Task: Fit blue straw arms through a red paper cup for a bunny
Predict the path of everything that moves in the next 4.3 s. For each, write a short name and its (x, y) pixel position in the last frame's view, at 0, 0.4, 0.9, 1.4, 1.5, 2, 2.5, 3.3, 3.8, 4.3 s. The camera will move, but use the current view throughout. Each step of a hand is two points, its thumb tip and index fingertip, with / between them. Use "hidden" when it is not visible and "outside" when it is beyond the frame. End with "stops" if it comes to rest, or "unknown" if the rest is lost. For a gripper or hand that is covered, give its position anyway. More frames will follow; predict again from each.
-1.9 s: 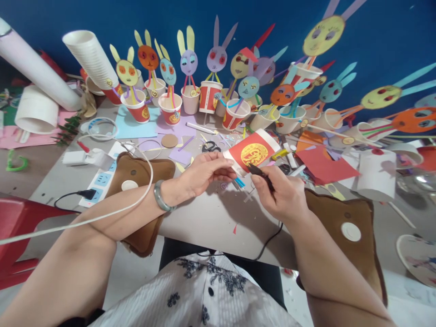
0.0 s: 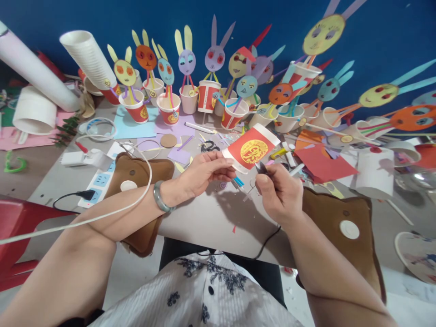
red paper cup with gold emblem: (251, 149) (241, 137) (235, 135) (235, 138) (235, 137) (240, 135) (244, 140) (246, 150) stops
small black thread snips: (263, 171) (256, 172) (255, 170) (255, 171) (255, 171) (254, 173) (251, 174) (249, 178) stops
left hand: (238, 160)/(227, 164) (236, 158)/(230, 157) (238, 164)/(237, 158) (240, 165)/(238, 160) (241, 166)/(238, 161) (239, 162)/(235, 160) (237, 157)/(228, 156) stops
right hand: (256, 175)/(258, 181) (247, 174)/(249, 176) (246, 173)/(251, 176) (249, 174)/(250, 177) (249, 174)/(251, 178) (250, 176)/(251, 183) (245, 177)/(249, 183) (244, 180)/(253, 191) (245, 179)/(254, 193) (245, 178)/(256, 194)

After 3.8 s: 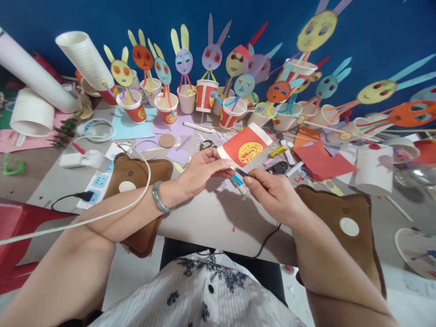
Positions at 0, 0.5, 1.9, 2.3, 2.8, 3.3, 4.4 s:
red paper cup with gold emblem: (245, 148) (246, 148) (246, 143) (246, 143) (242, 136) stops
small black thread snips: (245, 175) (244, 175) (247, 174) (246, 173) (254, 172) stops
right hand: (244, 178)/(253, 191) (243, 177)/(255, 193) (244, 178)/(251, 187) (245, 177)/(250, 187) (247, 175)/(251, 181) (247, 173)/(250, 179) (250, 174)/(253, 182)

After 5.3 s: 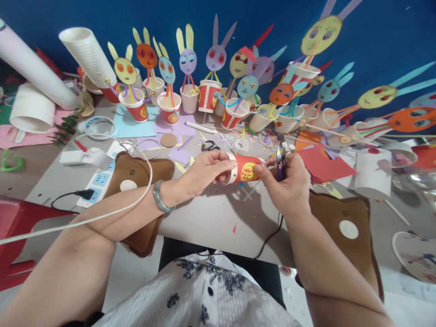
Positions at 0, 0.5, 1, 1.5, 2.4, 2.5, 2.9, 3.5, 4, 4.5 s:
red paper cup with gold emblem: (245, 168) (255, 165) (257, 165) (247, 162) (243, 162) (242, 162) (241, 162) (243, 169) (243, 170) (243, 172)
small black thread snips: (281, 162) (304, 162) (304, 160) (271, 170) (257, 175) (257, 175) (256, 176) (254, 174) (251, 172) (249, 173)
left hand: (238, 161)/(227, 165) (244, 170)/(235, 167) (250, 170)/(237, 168) (241, 163)/(230, 165) (241, 167)/(234, 170) stops
right hand: (254, 164)/(270, 166) (275, 157)/(292, 165) (275, 156)/(293, 163) (257, 169)/(264, 169) (249, 176)/(252, 174) (249, 176)/(251, 175) (249, 177)/(252, 177) (250, 176)/(254, 178) (250, 177)/(256, 183) (252, 178)/(257, 185)

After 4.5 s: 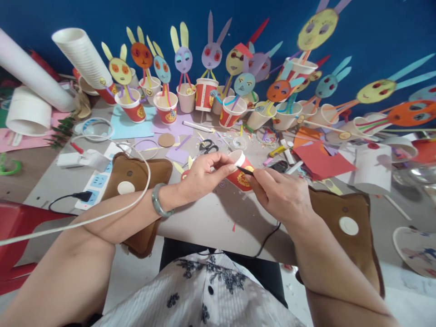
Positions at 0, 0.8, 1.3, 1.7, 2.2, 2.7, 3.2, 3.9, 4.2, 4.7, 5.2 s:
red paper cup with gold emblem: (240, 171) (239, 171) (240, 169) (242, 174) (239, 182) (229, 188) (227, 189) (230, 187) (229, 183) (235, 168) hidden
small black thread snips: (247, 172) (259, 179) (257, 182) (258, 189) (265, 176) (255, 176) (248, 175) (269, 171) (261, 174) (250, 187) (265, 177)
left hand: (238, 165)/(234, 168) (241, 177)/(240, 178) (242, 181)/(243, 179) (240, 176)/(240, 175) (238, 166)/(234, 167) (241, 162)/(237, 168) (241, 163)/(236, 170) (239, 159)/(233, 166) (236, 158)/(235, 157) (241, 187)/(237, 151) unknown
right hand: (250, 176)/(256, 183) (250, 179)/(246, 173) (251, 180)/(248, 174) (252, 188)/(247, 185) (247, 179)/(256, 172) (249, 177)/(255, 174) (248, 180)/(257, 183) (247, 178)/(254, 167) (242, 180)/(250, 180) (240, 184)/(242, 183) (247, 175)/(252, 172)

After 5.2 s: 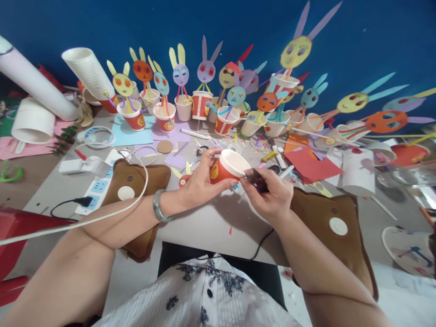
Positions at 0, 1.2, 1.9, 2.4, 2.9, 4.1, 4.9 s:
red paper cup with gold emblem: hidden (230, 169) (230, 172) (234, 165) (235, 170) (239, 172) (236, 170)
small black thread snips: (256, 180) (277, 181) (257, 181) (258, 175) (257, 177) (259, 169) (258, 169)
right hand: (240, 178)/(245, 175) (255, 174)/(257, 170) (240, 188)/(244, 173) (249, 168)/(246, 158) (247, 167)/(248, 163) (250, 166)/(244, 158) (250, 167)/(248, 157)

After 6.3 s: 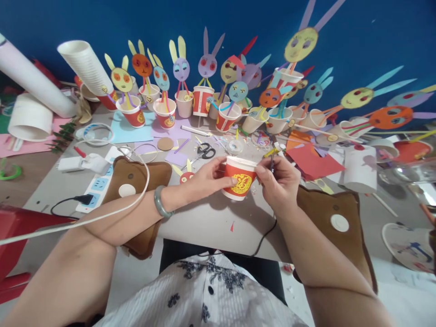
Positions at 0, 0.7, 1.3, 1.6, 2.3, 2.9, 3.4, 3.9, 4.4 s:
red paper cup with gold emblem: (238, 178) (233, 183) (228, 169) stops
small black thread snips: (272, 163) (264, 167) (251, 176) (246, 179) (244, 179) (243, 180) (245, 184) (240, 184) (241, 182)
left hand: (240, 181)/(239, 163) (233, 171)/(231, 171) (222, 157)/(216, 166) (222, 155)/(215, 165) (230, 163)/(227, 171) (232, 164)/(224, 171) (226, 158)/(214, 165) (225, 160)/(215, 166) (228, 162)/(220, 167)
right hand: (256, 165)/(257, 169) (247, 167)/(251, 172) (243, 176)/(247, 171) (238, 179)/(243, 175) (237, 180)/(241, 175) (234, 181)/(239, 177) (237, 184)/(243, 179) (233, 185)/(236, 178) (234, 183)/(238, 176)

